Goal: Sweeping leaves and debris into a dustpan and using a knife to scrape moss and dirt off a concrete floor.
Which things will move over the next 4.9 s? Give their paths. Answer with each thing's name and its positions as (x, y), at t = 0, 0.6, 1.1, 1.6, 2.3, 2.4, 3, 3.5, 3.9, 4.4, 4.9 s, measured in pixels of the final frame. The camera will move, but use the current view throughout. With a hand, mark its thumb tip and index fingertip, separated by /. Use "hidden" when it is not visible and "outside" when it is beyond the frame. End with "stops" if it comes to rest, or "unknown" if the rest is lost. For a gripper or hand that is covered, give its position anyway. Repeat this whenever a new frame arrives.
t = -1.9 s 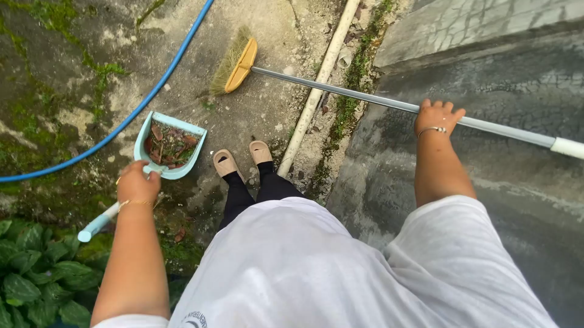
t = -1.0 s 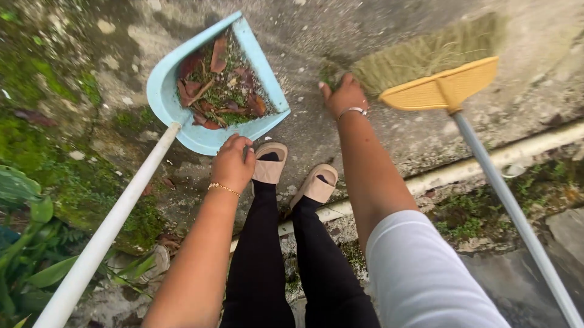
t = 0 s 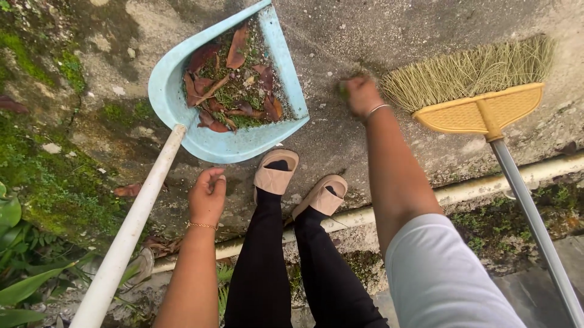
yellow broom with metal handle: (482, 109) (482, 109) (468, 107) outside (376, 232) (293, 238) hidden hidden hidden hidden hidden
light blue long-handled dustpan: (228, 87) (228, 87) (228, 87) outside outside outside outside outside outside outside hidden
left hand: (224, 178)/(223, 172) (198, 209)/(161, 194) unknown
right hand: (346, 82)/(345, 88) (357, 128)/(362, 134) (563, 316)/outside outside outside outside outside unknown

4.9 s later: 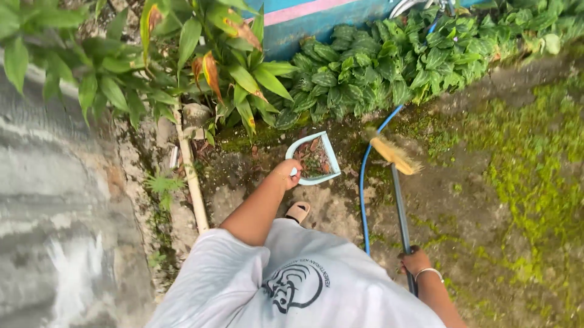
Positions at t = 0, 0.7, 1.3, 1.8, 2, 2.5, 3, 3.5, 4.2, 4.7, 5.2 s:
yellow broom with metal handle: (391, 157) (353, 155) (331, 156) (347, 140) (338, 136) (278, 155) (292, 139) (261, 144) (262, 157) (289, 167) (442, 189)
light blue long-handled dustpan: (313, 159) (295, 198) (265, 192) (257, 188) (249, 185) (227, 180) (223, 180) (220, 184) (224, 189) (241, 182) (324, 179)
left hand: (301, 168)/(297, 167) (280, 208)/(281, 200) (256, 202)/(255, 199) (233, 178)/(236, 178) (219, 175)/(218, 174) (193, 171)/(198, 179) (172, 180)/(169, 184) (184, 180)/(181, 184) (186, 188)/(186, 191) (201, 184)/(199, 184) (294, 175)/(292, 173)
right hand: (400, 256)/(406, 254) (387, 264)/(390, 239) (361, 253)/(364, 240) (353, 246)/(360, 239) (344, 235)/(352, 229) (346, 279)/(345, 257) (326, 256)/(330, 238) (320, 255)/(319, 233) (306, 271)/(306, 253) (333, 324)/(338, 293) (417, 319)/(433, 304)

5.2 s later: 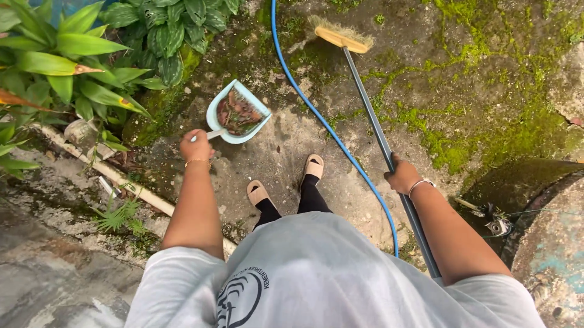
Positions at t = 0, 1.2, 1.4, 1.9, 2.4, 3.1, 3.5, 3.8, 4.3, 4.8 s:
yellow broom with metal handle: (342, 40) (267, 58) (277, 49) (396, 39) (396, 54) (343, 36) (319, 44) (367, 73) (406, 51) (377, 89)
light blue long-handled dustpan: (238, 112) (279, 101) (283, 101) (279, 84) (265, 76) (260, 86) (270, 80) (308, 93) (346, 129) (348, 131)
left hand: (202, 131)/(200, 131) (245, 100)/(240, 103) (243, 105)/(240, 107) (232, 95)/(229, 96) (203, 89)/(204, 89) (201, 96)/(202, 96) (226, 97)/(224, 97) (268, 112)/(263, 113) (318, 136)/(312, 139) (319, 132)/(315, 137)
right hand: (385, 176)/(393, 153) (391, 195)/(379, 172) (405, 201)/(396, 175) (414, 170)/(421, 148) (402, 173)/(411, 157) (379, 166)/(389, 147) (398, 158)/(391, 143) (472, 174)/(457, 159) (469, 146)/(468, 138) (516, 176)/(508, 160)

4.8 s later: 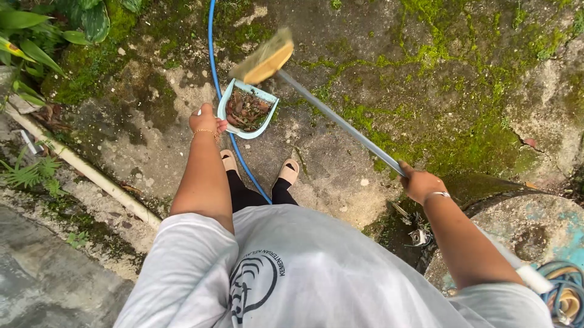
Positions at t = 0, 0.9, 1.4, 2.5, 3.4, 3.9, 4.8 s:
yellow broom with metal handle: (269, 64) (302, 49) (278, 60) outside outside outside outside
light blue long-handled dustpan: (247, 109) (246, 110) (252, 107) outside outside outside outside
left hand: (207, 104)/(210, 110) (209, 106)/(212, 110) (210, 109)/(211, 110) outside outside outside outside
right hand: (400, 179)/(399, 162) (375, 174)/(379, 158) (389, 188)/(393, 174) (397, 36)/(406, 28) outside outside outside

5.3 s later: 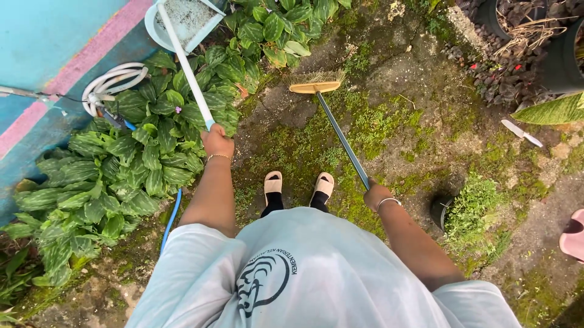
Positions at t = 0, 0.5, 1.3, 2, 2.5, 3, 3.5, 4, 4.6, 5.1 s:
yellow broom with metal handle: (316, 87) (273, 27) (226, 43) (218, 29) outside (401, 67) (399, 78) (397, 60) (403, 22) (395, 24)
light blue long-handled dustpan: (183, 21) (189, 14) (160, 15) (167, 11) outside outside (364, 11) (392, 9) (382, 8) (375, 16)
left hand: (223, 136)/(222, 132) (234, 121)/(230, 125) (203, 146)/(201, 142) (196, 143)/(194, 139) (238, 135)/(236, 131) (320, 110)/(318, 107) (383, 75)/(383, 73) outside outside outside
right hand: (370, 194)/(371, 175) (360, 201)/(360, 175) (318, 162)/(310, 141) (291, 132)/(293, 126) (353, 172)/(361, 150) (436, 218)/(445, 197) (577, 136)/(568, 136) outside outside outside

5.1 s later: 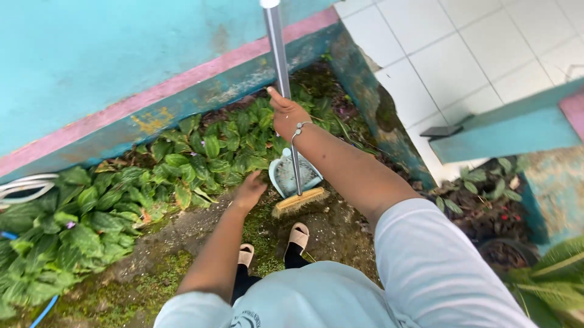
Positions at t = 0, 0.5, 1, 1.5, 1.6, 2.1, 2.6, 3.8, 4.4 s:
yellow broom with metal handle: (299, 200) (291, 208) (260, 195) stops
left hand: (265, 186)/(259, 170) (218, 237)/(211, 229) (185, 260)/(179, 250) (190, 218)/(190, 204) (204, 215)/(207, 200) (251, 247)/(257, 230) outside outside outside
right hand: (292, 118)/(293, 115) (248, 155)/(248, 142) (209, 118)/(206, 107) (278, 219)/(274, 207) (289, 235)/(289, 225) outside/(337, 315) outside outside outside

